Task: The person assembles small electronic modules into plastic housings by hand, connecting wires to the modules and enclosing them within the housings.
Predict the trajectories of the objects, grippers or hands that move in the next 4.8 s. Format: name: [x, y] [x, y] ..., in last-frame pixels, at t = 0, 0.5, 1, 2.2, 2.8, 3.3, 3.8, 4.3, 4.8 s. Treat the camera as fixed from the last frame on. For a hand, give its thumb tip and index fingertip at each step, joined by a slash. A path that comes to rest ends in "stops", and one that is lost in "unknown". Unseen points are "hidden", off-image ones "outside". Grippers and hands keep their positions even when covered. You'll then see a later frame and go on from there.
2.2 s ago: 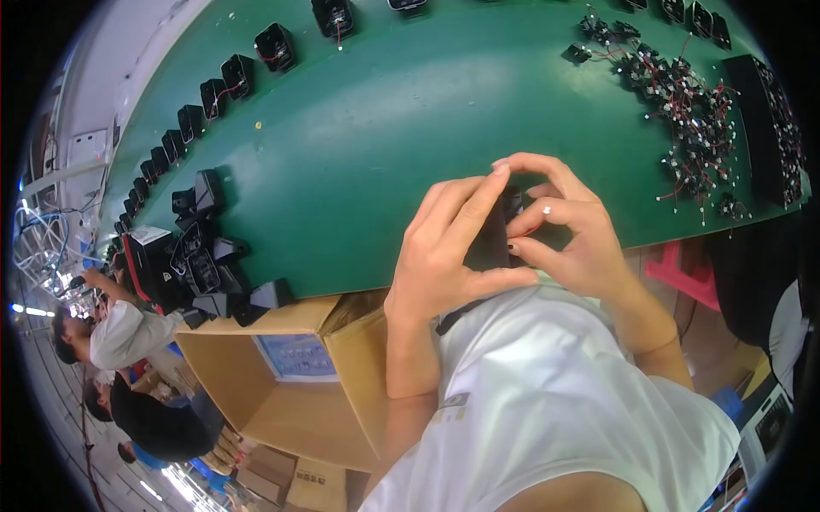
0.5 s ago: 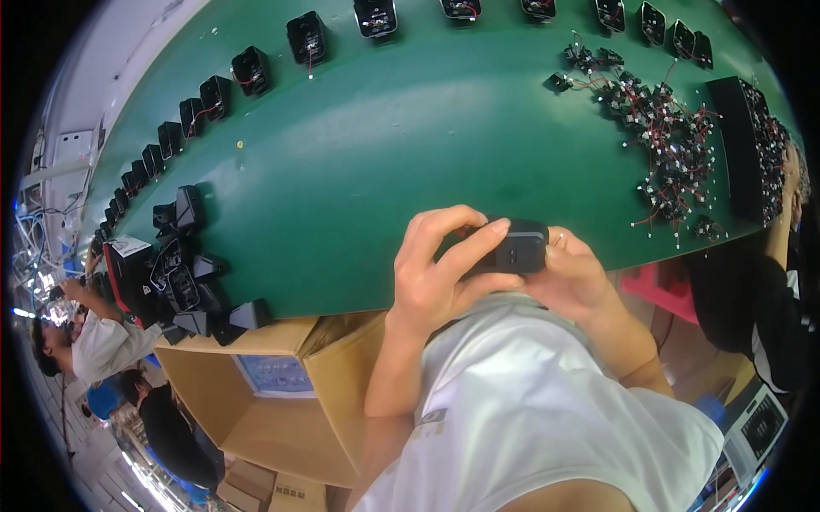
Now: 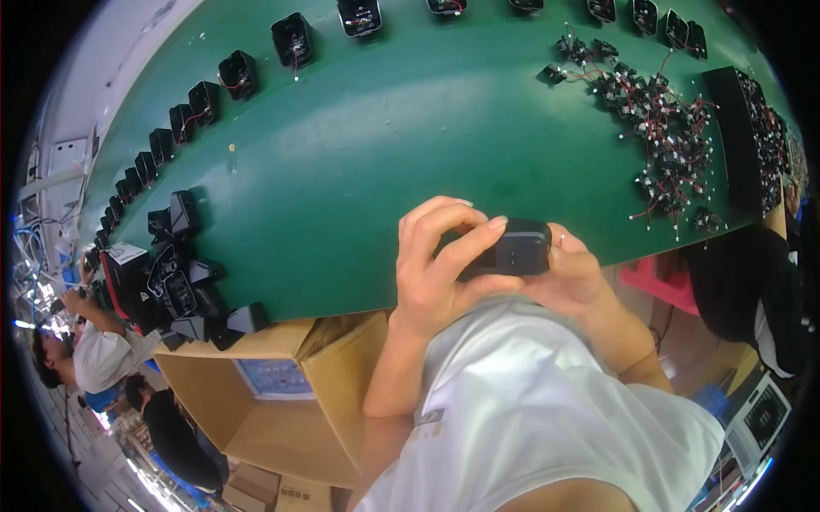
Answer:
black plastic housing: [512, 248] [715, 20] [702, 41] [711, 43] stops
black plastic housing: [247, 319] [247, 319] [251, 319] [432, 203] [461, 205] [483, 239] [466, 269] [470, 254] [488, 267]
small wired circuit module: [551, 76] [551, 76] [551, 76] [546, 77] [506, 197] [527, 214] [482, 282] [478, 263] [467, 275]
left hand: [523, 287]/[498, 223] [257, 299]/[229, 292] [265, 301]/[232, 302] [454, 201]/[413, 149] [491, 227]/[479, 159] [497, 261]/[479, 200] [434, 270]/[472, 196] [439, 256]/[465, 187] [418, 275]/[440, 205]
right hand: [556, 252]/[493, 241] [724, 51]/[728, 32] [715, 65]/[709, 53] [558, 92]/[543, 74] [509, 214]/[510, 184] [545, 214]/[547, 200] [494, 286]/[493, 272] [490, 263]/[500, 255] [481, 284]/[491, 273]

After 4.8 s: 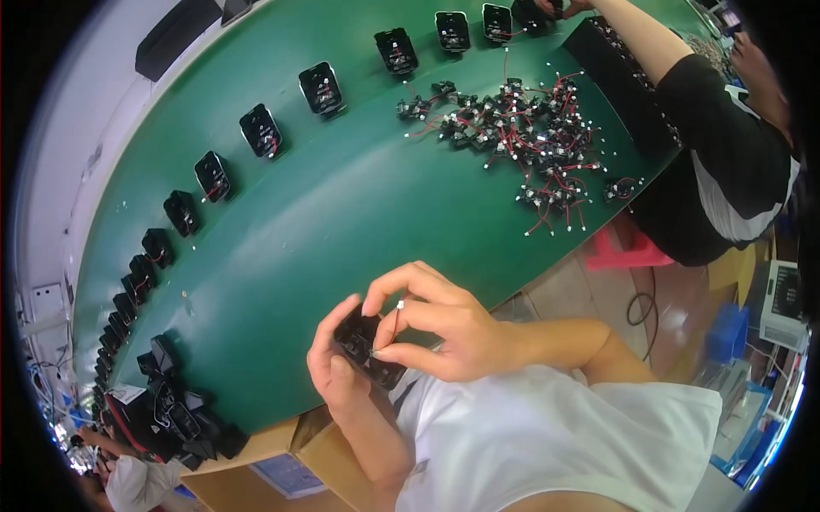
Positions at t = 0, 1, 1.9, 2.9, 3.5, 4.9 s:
black plastic housing: [369, 346] [396, 335] [419, 283] hidden outside [556, 11]
left hand: [335, 365]/[348, 299] [370, 336]/[388, 294] [412, 293]/[392, 283] [381, 297]/[384, 286] [380, 297]/[385, 287] [391, 287]/[395, 279]
right hand: [386, 355]/[389, 345] [408, 350]/[411, 341] [458, 292]/[405, 274] outside outside [568, 11]/outside

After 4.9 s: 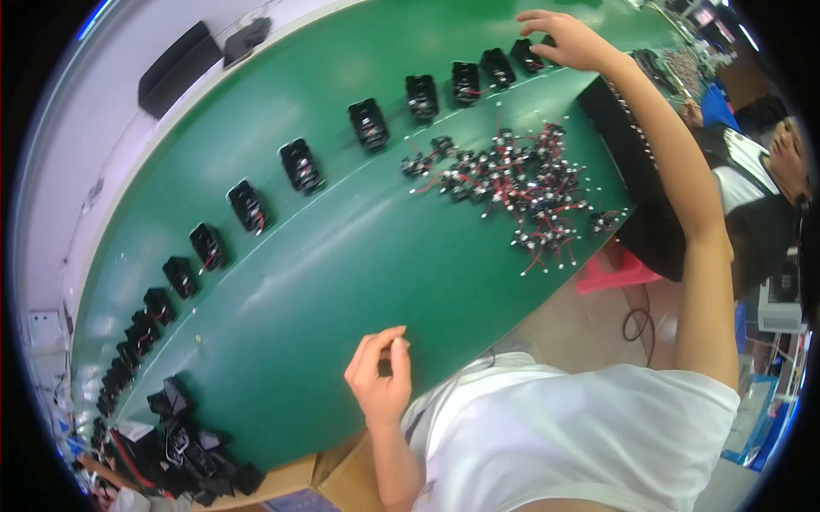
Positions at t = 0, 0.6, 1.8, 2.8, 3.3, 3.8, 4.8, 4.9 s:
black plastic housing: hidden hidden [225, 448] [232, 402] [365, 398] [385, 377] [371, 382] [372, 385]
black plastic housing: hidden hidden [221, 408] [229, 353] stops
black plastic housing: hidden hidden [224, 431] [244, 380] stops
small wired circuit module: hidden hidden hidden hidden hidden [463, 248] [404, 356] [396, 354]
small wired circuit module: hidden hidden hidden hidden hidden [454, 253] [392, 354] [387, 351]
small wired circuit module: hidden hidden hidden hidden hidden [434, 244] [393, 346] [386, 344]
left hand: [394, 339]/[398, 331] [384, 340]/[380, 336] [242, 441]/[194, 442] [242, 400]/[217, 388] [380, 401]/[372, 373] [392, 386]/[385, 335] [383, 364]/[396, 342] [378, 363]/[393, 341]
right hand: [545, 50]/[530, 34] [524, 196]/[508, 157] [460, 288]/[438, 271] [462, 306]/[444, 291] [489, 244]/[485, 229] [474, 237]/[476, 236] [419, 316]/[410, 314] [415, 318]/[405, 315]

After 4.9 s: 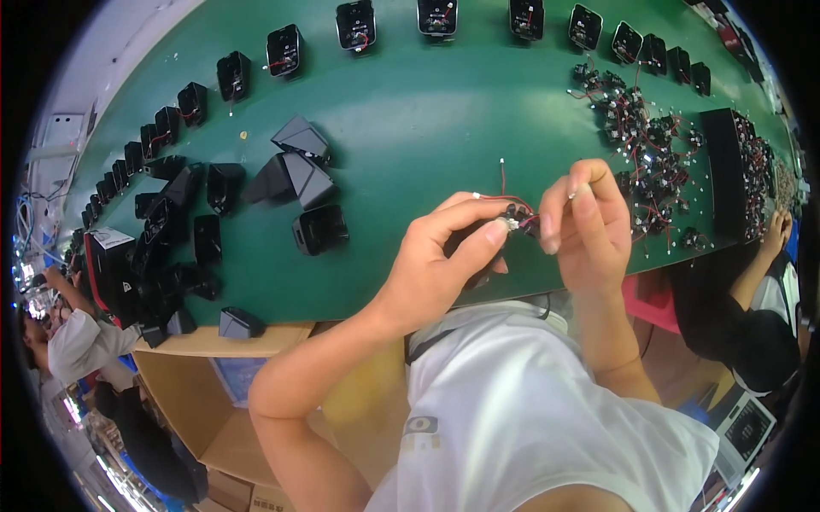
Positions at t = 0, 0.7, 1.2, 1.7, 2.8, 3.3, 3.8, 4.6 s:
black plastic housing: [470, 252] [434, 199] [436, 194] [484, 218] [491, 231] [500, 220] [478, 249] [491, 240]
small wired circuit module: [533, 227] [552, 175] [544, 182] [535, 211] [511, 209] [500, 215] hidden hidden
small wired circuit module: [510, 221] [468, 190] [468, 174] stops
small wired circuit module: [518, 212] [500, 222] stops
left hand: [502, 227]/[518, 215] [461, 195]/[465, 179] [445, 229]/[446, 134] [484, 276]/[489, 166] [507, 279]/[497, 174] [493, 275]/[496, 163] [472, 199]/[490, 193] [493, 209]/[477, 187]
right hand: [584, 196]/[566, 190] [551, 195]/[547, 157] [552, 205]/[556, 180] [539, 221]/[549, 204] [508, 220]/[521, 213] [540, 226]/[548, 191] [494, 294]/[497, 252] [531, 271]/[522, 254]

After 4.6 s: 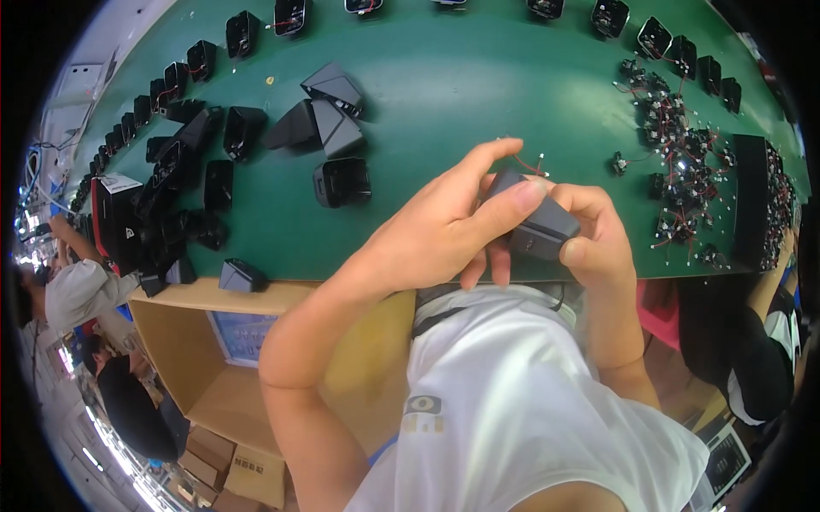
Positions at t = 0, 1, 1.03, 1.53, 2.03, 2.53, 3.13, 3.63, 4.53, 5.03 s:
black plastic housing: [532, 215] [750, 99] [750, 101] stops
black plastic housing: [342, 182] [342, 182] [342, 182] [342, 182] [342, 182] [525, 208] [514, 188] [502, 152] [479, 179] [507, 200]
small wired circuit module: [618, 164] [618, 164] [618, 164] [618, 164] [618, 164] [611, 169] hidden hidden [540, 185] [536, 207]
left hand: [539, 183]/[516, 162] [319, 209]/[293, 155] [324, 209]/[295, 152] [346, 213]/[330, 149] [350, 228]/[303, 166] [508, 237]/[520, 170] [533, 224]/[512, 162] [533, 182]/[502, 135] [501, 211]/[474, 142] [496, 166]/[499, 177]
right hand: [566, 255]/[557, 237] [748, 117]/[754, 109] [747, 119]/[751, 110] [746, 128]/[744, 114] [704, 135]/[704, 107] [620, 185]/[625, 173] [541, 213]/[548, 199] [526, 172]/[535, 169] [552, 189]/[557, 187] [543, 208]/[555, 200]

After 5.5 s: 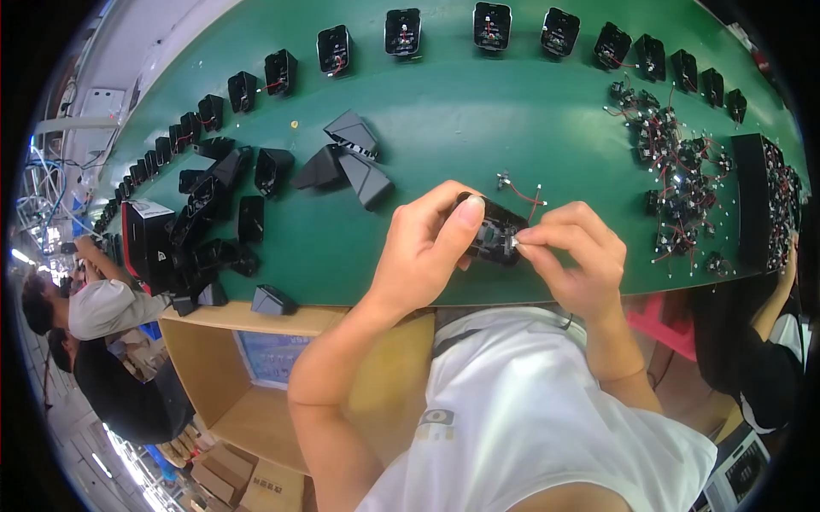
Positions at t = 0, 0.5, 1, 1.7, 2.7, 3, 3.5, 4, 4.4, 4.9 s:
black plastic housing: [489, 230] [489, 222] [490, 215] [489, 230] [496, 238] [670, 102] [752, 101] [738, 112] [754, 118] [754, 118]
small wired circuit module: [511, 242] [519, 233] [514, 207] [492, 242] hidden hidden hidden hidden hidden hidden
left hand: [481, 200]/[485, 220] [482, 198]/[485, 202] [524, 257]/[480, 177] [473, 208]/[491, 224] [501, 208]/[480, 266] [389, 200]/[391, 199] [344, 215]/[316, 180] [372, 222]/[348, 188] [378, 213]/[364, 187] [372, 213]/[350, 186]
right hand: [522, 240]/[529, 233] [531, 228]/[540, 226] [514, 209]/[532, 219] [505, 278]/[508, 235] [523, 287]/[528, 266] [662, 149]/[680, 132] [751, 124]/[756, 115] [740, 133]/[742, 119] [706, 133]/[709, 106] [460, 255]/[473, 205]

